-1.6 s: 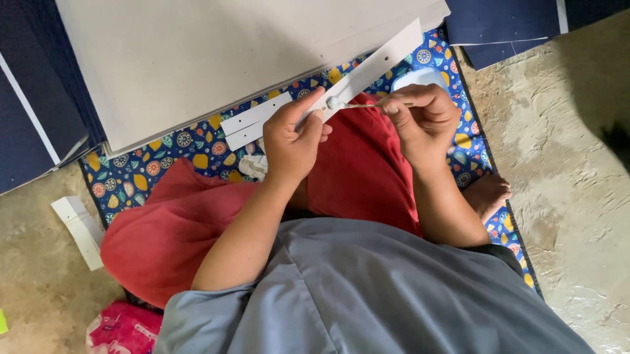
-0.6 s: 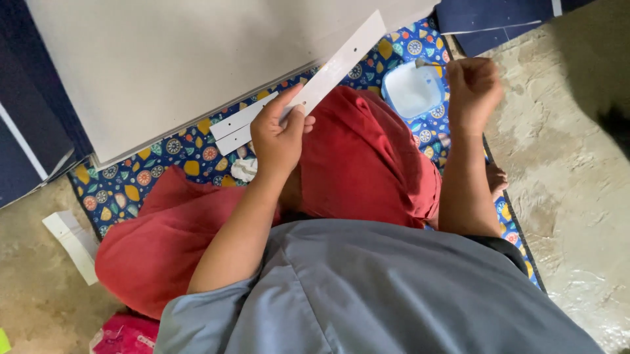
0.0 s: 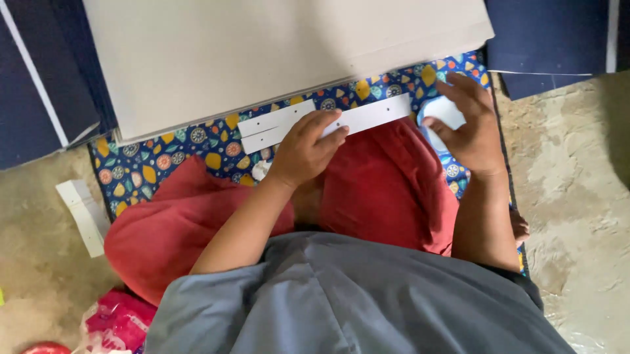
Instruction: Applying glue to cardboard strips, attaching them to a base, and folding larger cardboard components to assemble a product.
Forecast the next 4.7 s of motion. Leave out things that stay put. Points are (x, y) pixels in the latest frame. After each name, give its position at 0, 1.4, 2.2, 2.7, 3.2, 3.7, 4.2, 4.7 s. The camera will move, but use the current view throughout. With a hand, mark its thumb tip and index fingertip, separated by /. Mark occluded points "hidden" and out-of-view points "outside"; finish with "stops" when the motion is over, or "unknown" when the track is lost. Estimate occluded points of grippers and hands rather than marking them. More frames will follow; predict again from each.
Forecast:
white cardboard strip with two holes: (364, 116) (209, 126) (209, 138) (192, 128) (188, 128) (181, 119) (232, 80) (243, 77)
left hand: (343, 140)/(348, 128) (161, 148)/(124, 137) (198, 144)/(210, 146) (185, 143)/(202, 123) (179, 141)/(199, 123) (189, 134)/(187, 110) (191, 138)/(192, 137) (211, 146)/(192, 122)
right hand: (429, 118)/(439, 87) (246, 126)/(228, 102) (214, 115)/(193, 107) (213, 109)/(207, 92) (203, 133)/(199, 114) (211, 155)/(209, 120) (248, 108)/(246, 84) (264, 103)/(258, 80)

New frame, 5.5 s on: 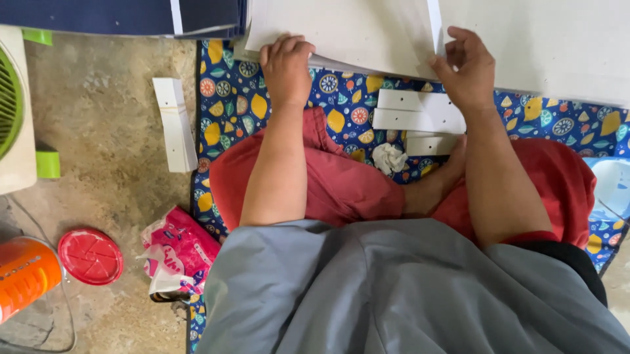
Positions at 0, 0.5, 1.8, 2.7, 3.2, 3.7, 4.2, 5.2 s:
white cardboard strip with two holes: (435, 20) (429, 11) (320, 28) (384, 29) (370, 36) (383, 36) (340, 72) (342, 93)
large grey cardboard sheet: (443, 37) (467, 30) (456, 48) (458, 47) (449, 51) (445, 51) (440, 53) (429, 56)
left hand: (307, 55)/(314, 51) (292, 44)/(286, 37) (317, 76)/(327, 70) (345, 78)/(357, 78) (341, 81)/(356, 79) (334, 80)/(352, 83) (278, 93)/(298, 88) (292, 94)/(291, 91)
right hand: (435, 60)/(450, 31) (431, 66)/(446, 38) (334, 54)/(332, 19) (392, 45)/(386, 24) (381, 57)/(375, 30) (390, 53)/(385, 29) (373, 93)/(367, 67) (357, 94)/(351, 80)

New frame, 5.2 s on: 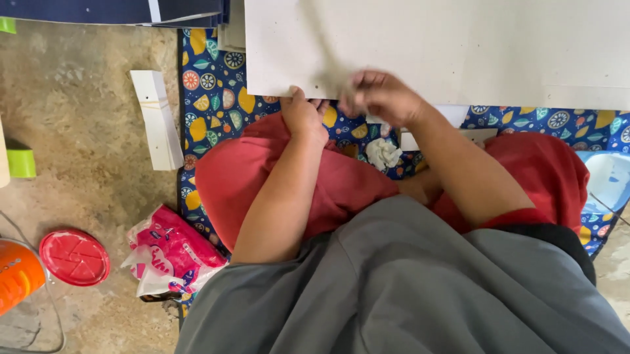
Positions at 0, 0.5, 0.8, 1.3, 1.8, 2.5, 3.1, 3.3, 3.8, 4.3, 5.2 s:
large grey cardboard sheet: (441, 51) (432, 53) (435, 55) (436, 56) (435, 56) (436, 53) (436, 56) (436, 55) (433, 56) stops
left hand: (291, 87)/(290, 83) (275, 87)/(298, 81) (307, 82)/(302, 82) (306, 84)/(301, 85) (305, 84)/(300, 86) stops
right hand: (361, 89)/(355, 74) (386, 98)/(379, 72) (383, 99)/(374, 75) (381, 98)/(370, 75) (380, 100)/(369, 75) (385, 100)/(378, 74) (384, 95)/(382, 70) (384, 95)/(382, 72) (385, 91)/(382, 75) stops

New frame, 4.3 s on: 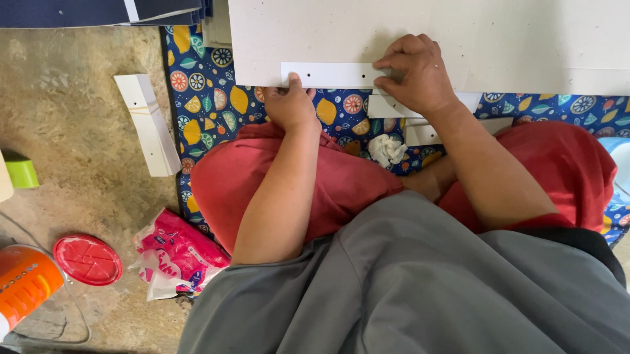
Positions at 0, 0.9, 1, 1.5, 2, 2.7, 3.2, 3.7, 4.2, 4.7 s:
white cardboard strip with two holes: (336, 76) (335, 77) (334, 77) (335, 72) (331, 45) (329, 43) (329, 41) (328, 39) (332, 40) (335, 37)
large grey cardboard sheet: (433, 45) (429, 46) (429, 46) (431, 44) (453, 37) (467, 29) (468, 28) (466, 27) (489, 14) (489, 14)
left hand: (292, 76)/(283, 73) (292, 77)/(283, 74) (291, 77)/(283, 75) (291, 70)/(282, 66) (289, 33)/(286, 31) (288, 32)/(284, 33) (286, 27)/(285, 32) (290, 27)/outside (311, 26)/(301, 24) (328, 24)/(302, 13)
right hand: (382, 82)/(377, 69) (382, 83)/(377, 71) (382, 83)/(376, 71) (380, 80)/(375, 65) (376, 64)/(369, 50) (375, 61)/(367, 48) (376, 60)/(368, 46) (375, 57)/(367, 44) (368, 50)/(360, 38) (385, 51)/(359, 29)

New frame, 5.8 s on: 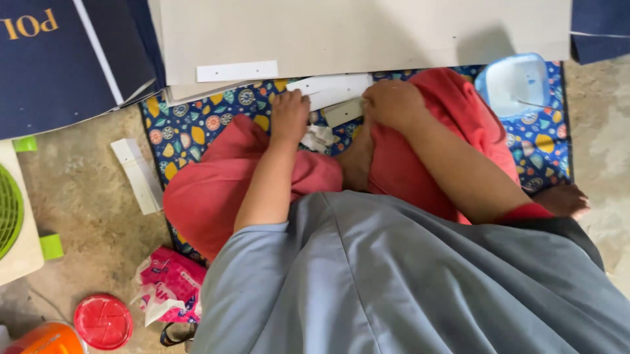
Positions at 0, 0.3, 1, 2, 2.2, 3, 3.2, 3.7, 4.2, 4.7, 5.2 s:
thin glue brush: (534, 105) (534, 105) (534, 105) (523, 99) (518, 101) (515, 92) (514, 91) (581, 79) (532, 87) (572, 69) (551, 77)
white cardboard strip with two holes: (337, 94) (333, 97) (342, 75) (546, 62) (539, 61) (545, 63) (535, 65) (534, 64) (531, 70) (530, 72) (522, 68)
left hand: (305, 107)/(304, 100) (293, 114)/(295, 113) (306, 112)/(305, 101) (489, 91)/(492, 82) (484, 91)/(486, 79) (487, 93)/(487, 82) (481, 95)/(483, 76) (476, 96)/(483, 75) (471, 99)/(481, 78) (469, 98)/(478, 79) (461, 94)/(470, 77)
right hand: (371, 102)/(369, 96) (371, 86)/(378, 74) (395, 60)/(395, 47) (532, 100)/(535, 94) (529, 99)/(530, 98) (527, 92)/(528, 97) (525, 93)/(525, 94) (628, 91)/(614, 100) (560, 89)/(564, 92) (592, 73)/(593, 80) (572, 78)/(570, 82)

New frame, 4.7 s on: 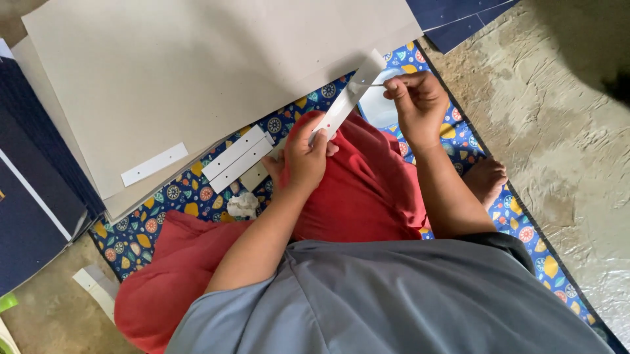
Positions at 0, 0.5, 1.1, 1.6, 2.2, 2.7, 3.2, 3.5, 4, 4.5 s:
thin glue brush: (377, 86) (370, 95) (361, 108) (356, 111) (352, 117) (411, 89) (415, 112) (393, 110) hidden hidden
white cardboard strip with two holes: (348, 100) (344, 98) (343, 102) (351, 101) (348, 100) (345, 98) (322, 88) (339, 108) (317, 101) (330, 61)
left hand: (323, 134)/(325, 116) (320, 133)/(322, 116) (318, 134)/(320, 117) (323, 138)/(326, 120) (324, 138)/(325, 121) (321, 135)/(322, 119) (293, 120)/(300, 110) (299, 126)/(306, 117) (298, 114)/(300, 99) (269, 127)/(269, 108)
right hand: (390, 83)/(397, 87) (383, 91)/(386, 93) (375, 98)/(378, 100) (367, 104)/(372, 107) (366, 110)/(371, 112) (432, 85)/(433, 92) (425, 108)/(427, 107) (395, 93)/(394, 76) (353, 112)/(343, 86) (343, 94)/(346, 74)

